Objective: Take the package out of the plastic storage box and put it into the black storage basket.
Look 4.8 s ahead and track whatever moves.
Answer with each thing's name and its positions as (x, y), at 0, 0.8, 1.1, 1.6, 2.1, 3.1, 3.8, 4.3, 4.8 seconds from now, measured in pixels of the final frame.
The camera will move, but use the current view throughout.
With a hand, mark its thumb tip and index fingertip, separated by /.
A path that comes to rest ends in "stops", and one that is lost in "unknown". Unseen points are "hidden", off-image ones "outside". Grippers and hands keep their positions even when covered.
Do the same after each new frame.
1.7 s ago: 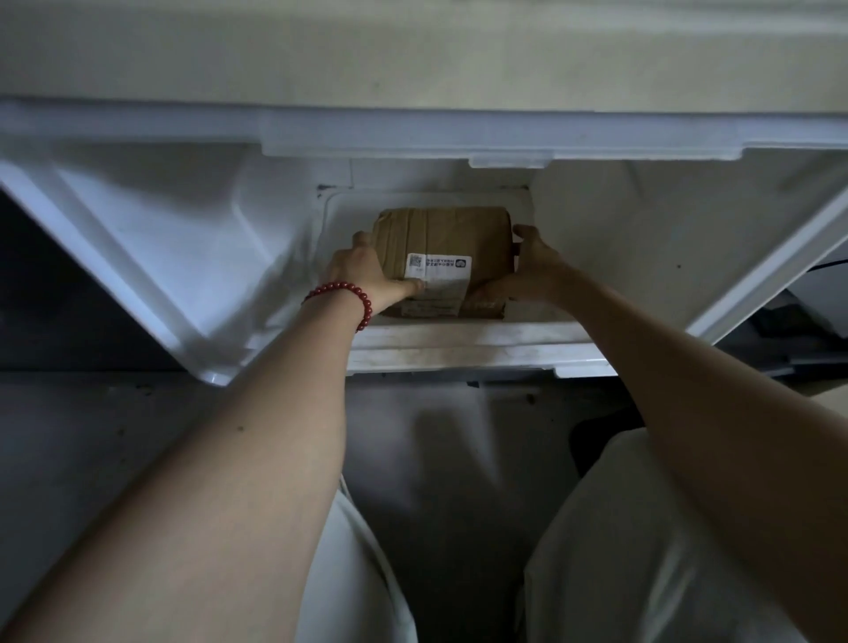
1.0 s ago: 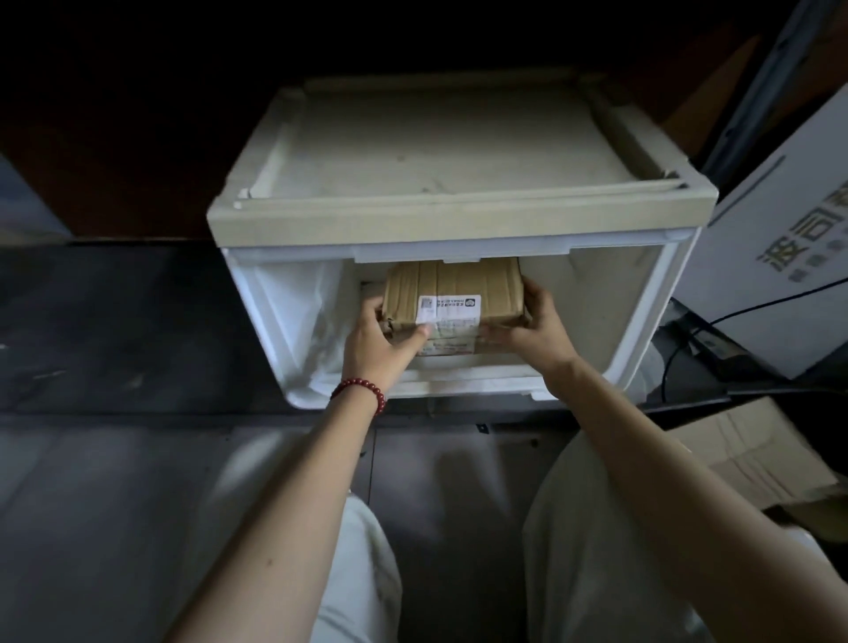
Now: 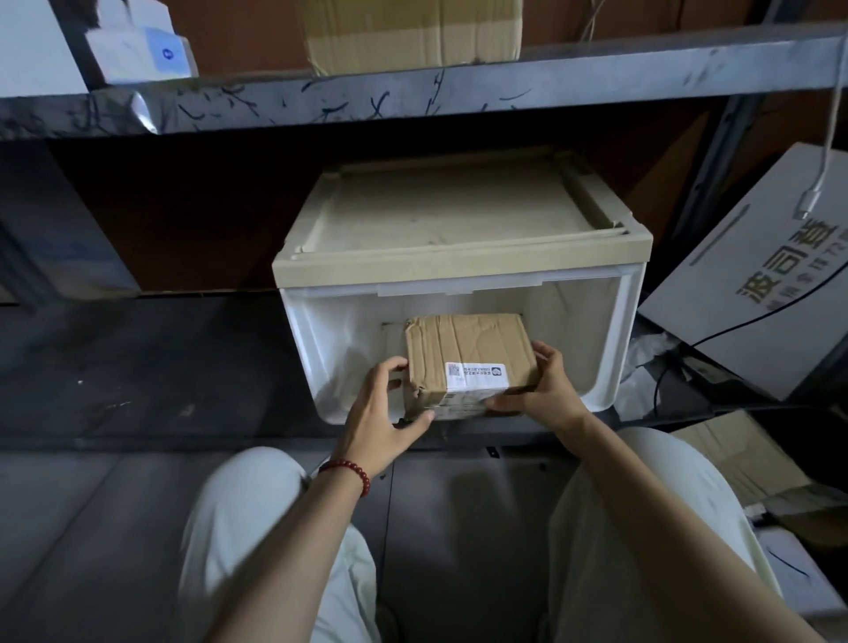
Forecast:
small brown taped parcel: (469, 362) (454, 364) (458, 362) (462, 374) (452, 373) (498, 377) (752, 362) outside outside
left hand: (433, 415)/(406, 360) (435, 398)/(388, 338) (443, 394)/(399, 348) (430, 373)/(402, 338) (420, 373)/(395, 344) (469, 381)/(441, 338) (703, 360)/(666, 314) outside/(834, 329) outside
right hand: (488, 408)/(525, 349) (486, 372)/(521, 354) (490, 360)/(513, 359) (508, 343)/(508, 358) (508, 345)/(499, 363) (533, 340)/(543, 317) (802, 332)/(817, 304) outside outside

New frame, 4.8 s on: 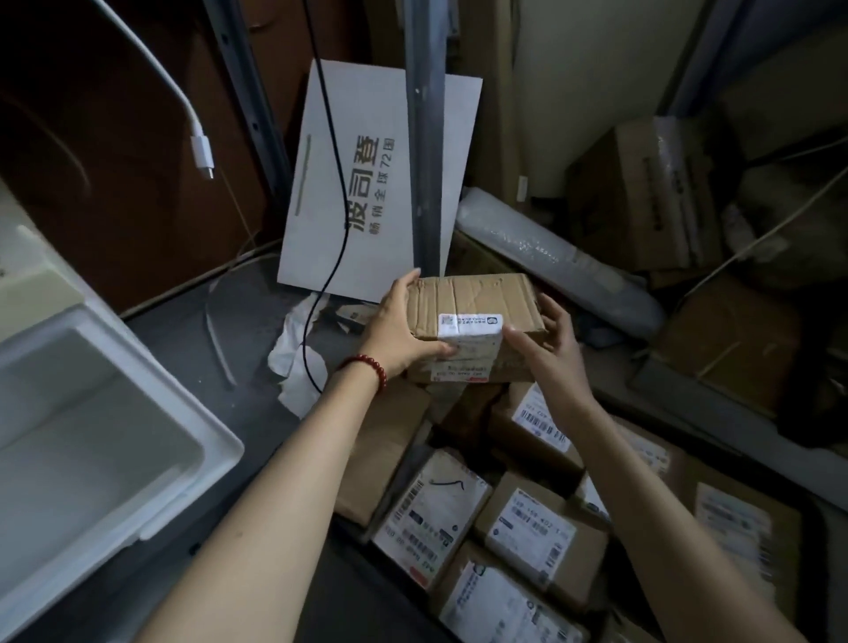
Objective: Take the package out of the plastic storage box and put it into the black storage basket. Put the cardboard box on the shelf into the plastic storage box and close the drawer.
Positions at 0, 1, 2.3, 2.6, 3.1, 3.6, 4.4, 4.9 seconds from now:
small brown taped parcel: (474, 325) (457, 354) (423, 385) stops
left hand: (455, 348)/(418, 270) (456, 361)/(438, 323) (312, 379)/(296, 347) (53, 519)/(28, 466) unknown
right hand: (507, 326)/(540, 293) (478, 356)/(525, 336) (373, 362)/(397, 338) (108, 425)/(161, 365) unknown

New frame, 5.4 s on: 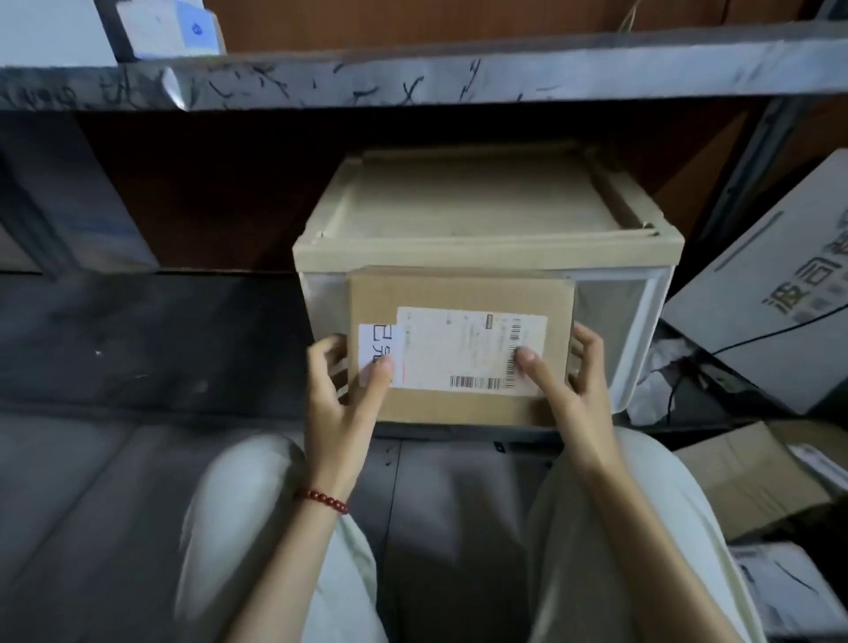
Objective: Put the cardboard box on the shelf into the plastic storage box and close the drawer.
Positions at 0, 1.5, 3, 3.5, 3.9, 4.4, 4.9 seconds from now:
tan cardboard box with two white labels: (460, 347) (448, 397) (512, 333) outside outside outside outside
left hand: (391, 362)/(363, 338) (392, 378)/(394, 372) (461, 349)/(409, 312) (776, 353)/(699, 250) outside outside outside
right hand: (516, 350)/(555, 316) (533, 354)/(515, 371) (598, 345)/(613, 330) outside outside unknown

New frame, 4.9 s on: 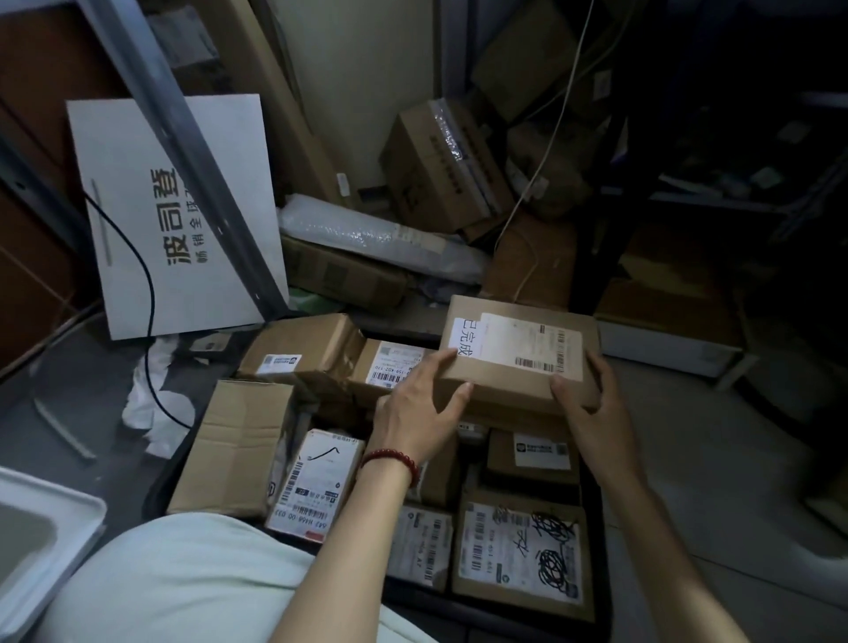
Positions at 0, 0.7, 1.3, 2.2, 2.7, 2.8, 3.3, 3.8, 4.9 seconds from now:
tan cardboard box with two white labels: (518, 358) (503, 371) (424, 412) hidden hidden hidden hidden hidden hidden
left hand: (468, 380)/(454, 345) (383, 398)/(357, 368) outside outside outside outside outside outside outside
right hand: (556, 374)/(587, 345) (477, 365)/(497, 329) (34, 514)/(57, 441) outside outside outside outside outside outside

